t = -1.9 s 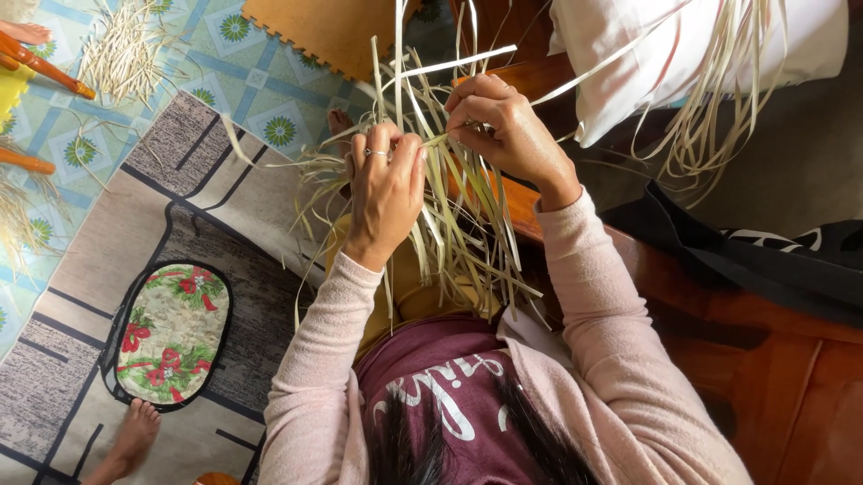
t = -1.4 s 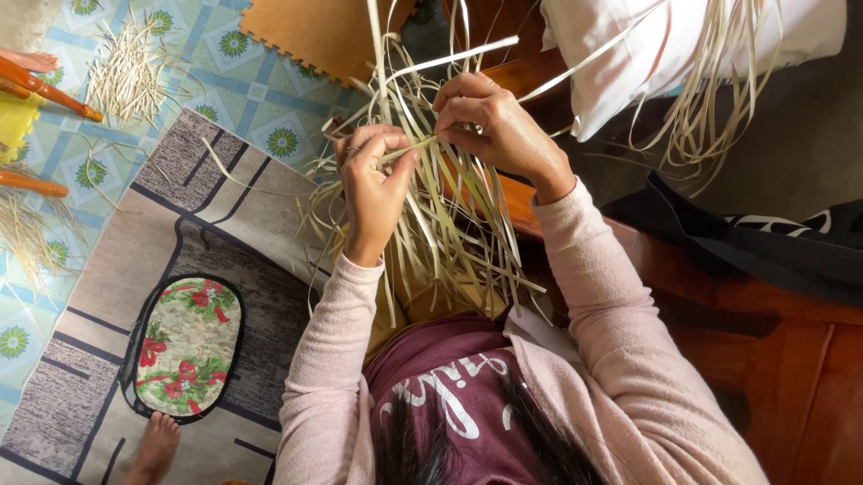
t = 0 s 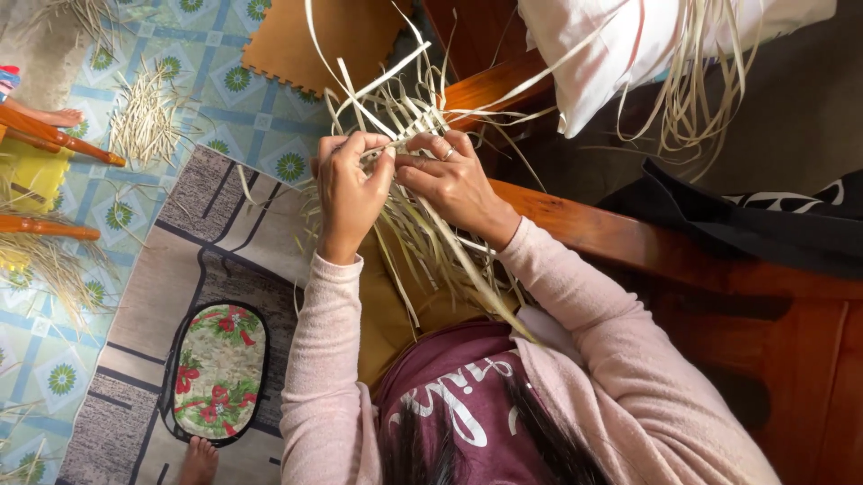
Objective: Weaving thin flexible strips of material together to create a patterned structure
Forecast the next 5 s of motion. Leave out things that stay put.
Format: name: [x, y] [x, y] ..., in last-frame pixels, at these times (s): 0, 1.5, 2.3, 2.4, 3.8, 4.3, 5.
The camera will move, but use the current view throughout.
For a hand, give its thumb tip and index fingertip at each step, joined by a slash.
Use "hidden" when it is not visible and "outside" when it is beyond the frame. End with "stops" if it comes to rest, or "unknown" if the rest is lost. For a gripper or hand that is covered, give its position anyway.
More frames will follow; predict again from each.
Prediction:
woven bunch of pale palm strips: [409, 168] [405, 188] [390, 178] [392, 179] [397, 194] stops
left hand: [382, 153]/[384, 148] [397, 154]/[388, 162] [382, 156]/[378, 160] [378, 153]/[378, 156] [403, 163]/[396, 173] [412, 161]/[400, 172] [392, 156]/[389, 162]
right hand: [391, 178]/[399, 180] [382, 138]/[387, 131] [395, 202]/[400, 199] [398, 208]/[400, 207] [403, 95]/[390, 101] [375, 129]/[397, 142] [414, 196]/[424, 183]

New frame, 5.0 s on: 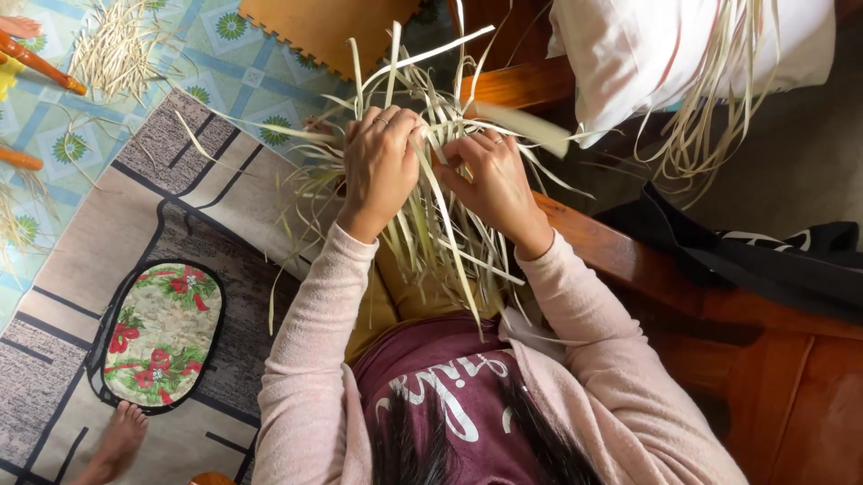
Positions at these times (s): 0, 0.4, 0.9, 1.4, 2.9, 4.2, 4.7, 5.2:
woven bunch of pale palm strips: [425, 168] [434, 177] [434, 175] [436, 159] [439, 173] [441, 180] [440, 179] [430, 169]
left hand: [419, 128]/[415, 133] [441, 142]/[429, 150] [432, 141]/[425, 150] [413, 132]/[428, 126] [449, 140]/[433, 142] [445, 153]/[444, 150] [440, 153]/[442, 149] [432, 138]/[431, 137]
right hand: [435, 172]/[449, 162] [460, 102]/[450, 114] [440, 113]/[457, 131] [434, 165]/[444, 165] [425, 116]/[453, 119] [463, 100]/[445, 123] [428, 110]/[451, 122] [439, 170]/[444, 166]

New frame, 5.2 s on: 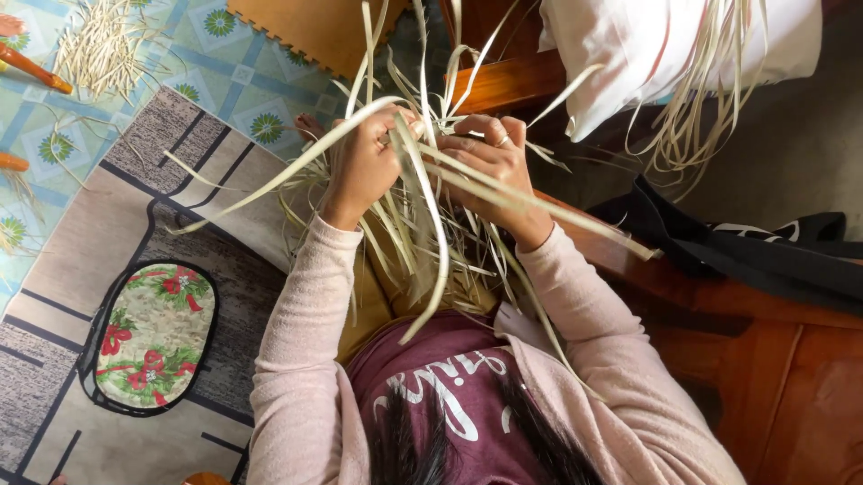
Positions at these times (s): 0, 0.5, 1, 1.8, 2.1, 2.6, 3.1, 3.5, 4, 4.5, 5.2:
woven bunch of pale palm strips: [421, 164] [426, 173] [429, 176] [416, 172] [430, 183] [412, 176] [391, 160] [375, 145] [364, 124] [364, 134] [367, 138]
left hand: [423, 134]/[421, 133] [428, 125]/[423, 128] [433, 139]/[438, 133] [421, 116]/[404, 124] [435, 136]/[410, 153] [430, 122]/[420, 123] [416, 120]/[396, 60] [392, 85]/[359, 34] [340, 110]/[323, 40] [325, 117]/[323, 124] [326, 128]/[335, 133]
right hand: [429, 165]/[434, 162] [443, 174]/[443, 153] [450, 166]/[446, 154] [429, 183]/[431, 188] [460, 205]/[469, 208] [425, 147]/[448, 144] [421, 132]/[420, 109] [413, 114]/[412, 108] [411, 97]/[418, 90] [387, 132]/[386, 127] [330, 78]/[355, 89]

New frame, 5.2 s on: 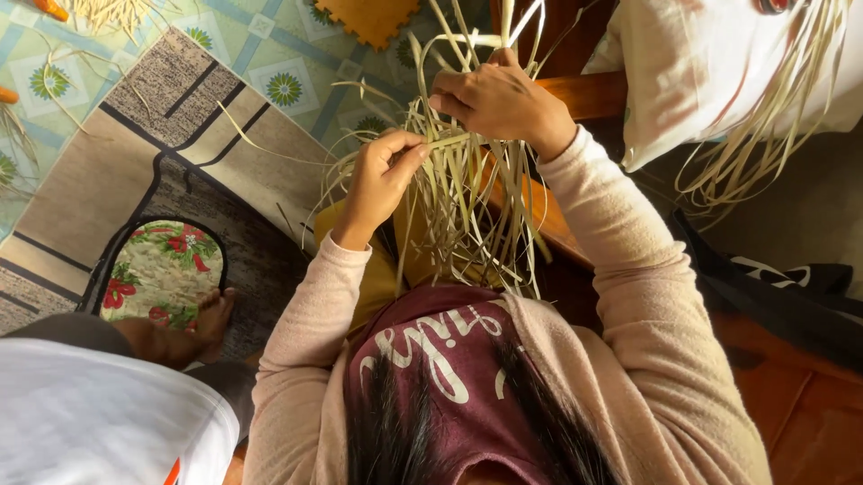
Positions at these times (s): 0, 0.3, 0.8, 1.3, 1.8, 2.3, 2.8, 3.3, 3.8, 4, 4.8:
left hand: [427, 150]/[432, 154] [418, 142]/[423, 146] [420, 139]/[425, 139] [436, 140]/[442, 138] [442, 148]/[440, 145] [447, 142]/[443, 143] [437, 129]/[434, 138] [427, 131]/[431, 142] [435, 139]/[438, 139] [433, 139]/[436, 141] [429, 125]/[422, 134]
right hand: [432, 97]/[451, 107] [431, 64]/[424, 21] [428, 124]/[445, 134] [439, 161]/[436, 159] [451, 143]/[451, 153] [439, 118]/[452, 133] [437, 140]/[457, 139] [456, 165]/[456, 169] [451, 96]/[473, 110] [456, 96]/[458, 111] [447, 154]/[450, 153]

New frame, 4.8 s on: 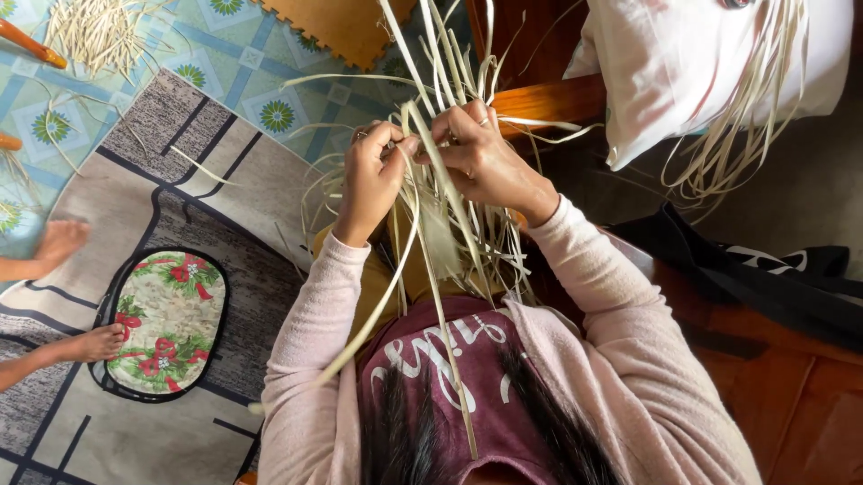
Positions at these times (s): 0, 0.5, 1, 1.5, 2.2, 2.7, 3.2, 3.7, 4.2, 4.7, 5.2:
woven bunch of pale palm strips: [442, 168] [442, 173] [447, 172] [444, 172] [443, 171] [459, 171] [455, 159] [451, 143] [437, 164] [434, 171] [433, 179]
left hand: [414, 142]/[408, 150] [417, 140]/[409, 153] [420, 151]/[417, 161] [428, 149]/[422, 146] [408, 144]/[428, 136] [432, 152]/[428, 157] [440, 113]/[413, 143] [434, 107]/[405, 135] [420, 93]/[395, 133] [390, 151]/[394, 150] [406, 153]/[392, 169]
right hand: [433, 167]/[436, 166] [436, 135]/[438, 141] [433, 112]/[455, 128] [414, 125]/[417, 126] [454, 149]/[445, 154] [458, 121]/[448, 130] [447, 154]/[448, 152] [451, 69]/[447, 57] [401, 168]/[403, 144] [406, 150]/[390, 137] [402, 128]/[404, 133]

